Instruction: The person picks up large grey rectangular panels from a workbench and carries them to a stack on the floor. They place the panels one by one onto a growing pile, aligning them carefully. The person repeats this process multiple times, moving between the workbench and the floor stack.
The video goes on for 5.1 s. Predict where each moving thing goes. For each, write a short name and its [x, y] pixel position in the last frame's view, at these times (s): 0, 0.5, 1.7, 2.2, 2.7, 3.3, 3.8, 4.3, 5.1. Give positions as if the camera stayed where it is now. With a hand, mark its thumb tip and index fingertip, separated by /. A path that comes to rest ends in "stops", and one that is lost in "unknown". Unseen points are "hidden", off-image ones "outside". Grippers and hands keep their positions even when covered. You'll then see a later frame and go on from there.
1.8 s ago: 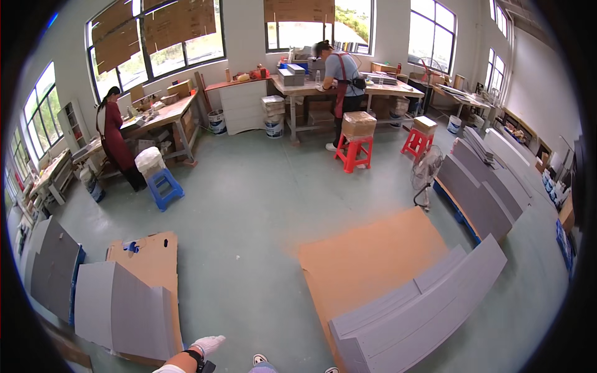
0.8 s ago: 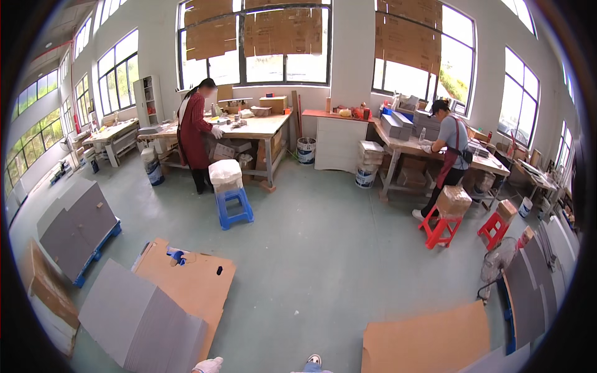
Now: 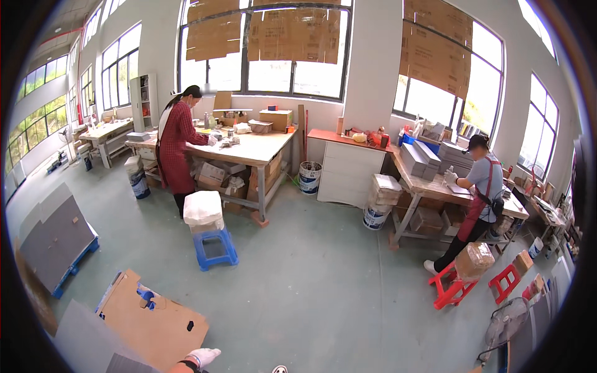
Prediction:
left hand: [221, 353]/[215, 357] [272, 297]/[265, 302] [354, 194]/[348, 195] [391, 169]/[388, 172] [409, 161]/[407, 168] [410, 160]/[406, 168] [406, 161]/[406, 166] [402, 158]/[402, 164] [399, 156]/[400, 161]
right hand: outside [398, 333]/[392, 342] [414, 247]/[411, 247] [419, 197]/[417, 199] [419, 166]/[417, 169] [415, 164]/[414, 168] [414, 165]/[419, 173] [412, 161]/[413, 170] [406, 160]/[410, 168]

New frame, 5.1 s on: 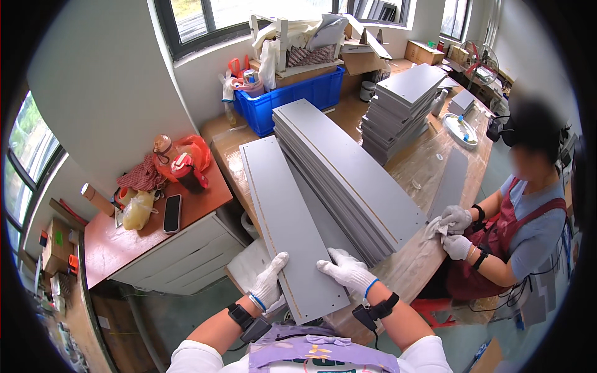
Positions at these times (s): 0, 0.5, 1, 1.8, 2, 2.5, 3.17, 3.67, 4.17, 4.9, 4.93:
bunch of long grey panels: [291, 228] [297, 229] [267, 257] [247, 319] [255, 337] outside hidden hidden hidden hidden hidden
left hand: [284, 255]/[293, 253] [281, 242]/[288, 241] [244, 278]/[253, 280] [202, 349]/[210, 319] [200, 353]/[213, 317] outside outside outside unknown
right hand: [317, 265]/[333, 250] [319, 258]/[335, 247] [278, 267]/[289, 267] [285, 293]/[275, 285] [303, 328]/[293, 310] outside unknown

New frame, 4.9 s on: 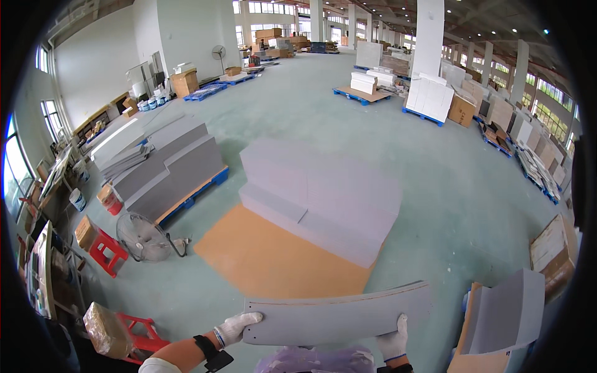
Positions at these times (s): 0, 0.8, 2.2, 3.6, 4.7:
bunch of long grey panels: [338, 317] [363, 257] [338, 242] [337, 234] [349, 241]
left hand: [258, 317]/[264, 315] [311, 248]/[310, 254] [300, 233]/[300, 240] [309, 219]/[310, 221] [331, 228]/[332, 235]
right hand: [406, 315]/[392, 308] [402, 262]/[392, 264] [369, 255]/[364, 256] [386, 254]/[373, 260] [377, 260]/[371, 265]

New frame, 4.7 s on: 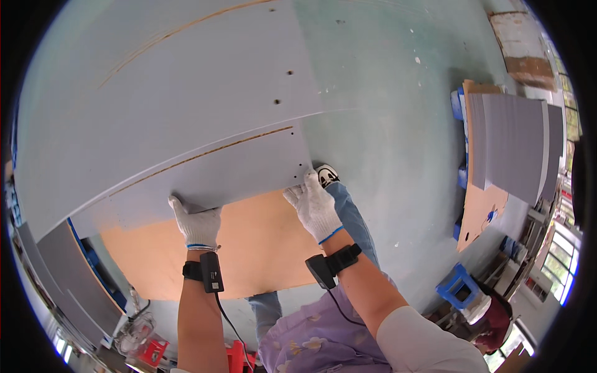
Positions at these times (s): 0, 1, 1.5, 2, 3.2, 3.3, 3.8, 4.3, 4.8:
bunch of long grey panels: [219, 175] [214, 188] [216, 189] [223, 190] [211, 189] [212, 191] [213, 196] [210, 184] [198, 175]
left hand: [170, 196]/[186, 185] [161, 203]/[178, 195] [160, 207]/[177, 197] [161, 207]/[178, 197] [119, 212]/[126, 209] [117, 212]/[125, 210] [112, 214]/[120, 210] [119, 216]/[127, 213] [124, 218]/[133, 215]
right hand: [308, 170]/[300, 171] [290, 164]/[290, 165] [291, 155]/[294, 153] [303, 135]/[304, 144] [305, 162]/[308, 140] [305, 158]/[311, 143] [296, 157]/[308, 143] [313, 158]/[315, 150] [332, 142]/[332, 145]

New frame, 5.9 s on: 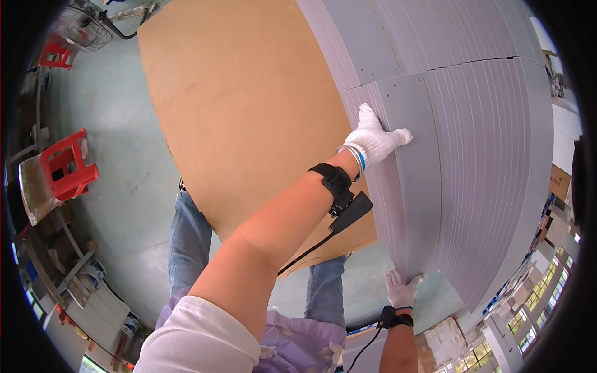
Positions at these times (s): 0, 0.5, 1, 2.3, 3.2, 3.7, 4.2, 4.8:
bunch of long grey panels: [410, 182] [393, 162] [393, 162] [393, 162] [393, 162] [393, 162] [393, 162] hidden
white work glove with blue cuff: hidden hidden [413, 350] outside outside outside [111, 331] [65, 295]
left hand: [407, 138]/[368, 115] [364, 263]/[359, 250] outside/[469, 355] unknown
right hand: [424, 275]/[395, 271] [378, 266]/[351, 258] [491, 327]/[465, 319] outside outside outside [93, 328]/[100, 329] [48, 283]/[56, 291]

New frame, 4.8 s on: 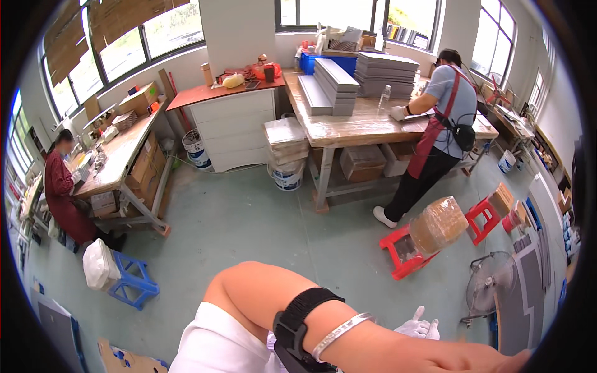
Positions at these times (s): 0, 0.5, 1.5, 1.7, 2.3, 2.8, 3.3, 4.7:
white work glove with blue cuff: [413, 326] [359, 252] [296, 138] [289, 123] [284, 108] [287, 103] [290, 97] [304, 76]
right hand: [435, 313]/[423, 318] [387, 234]/[377, 243] [310, 127]/[305, 131] [333, 124]/[330, 127] [330, 124]/[330, 124] [319, 115]/[319, 117] [337, 113]/[338, 118] [309, 90]/[311, 98]

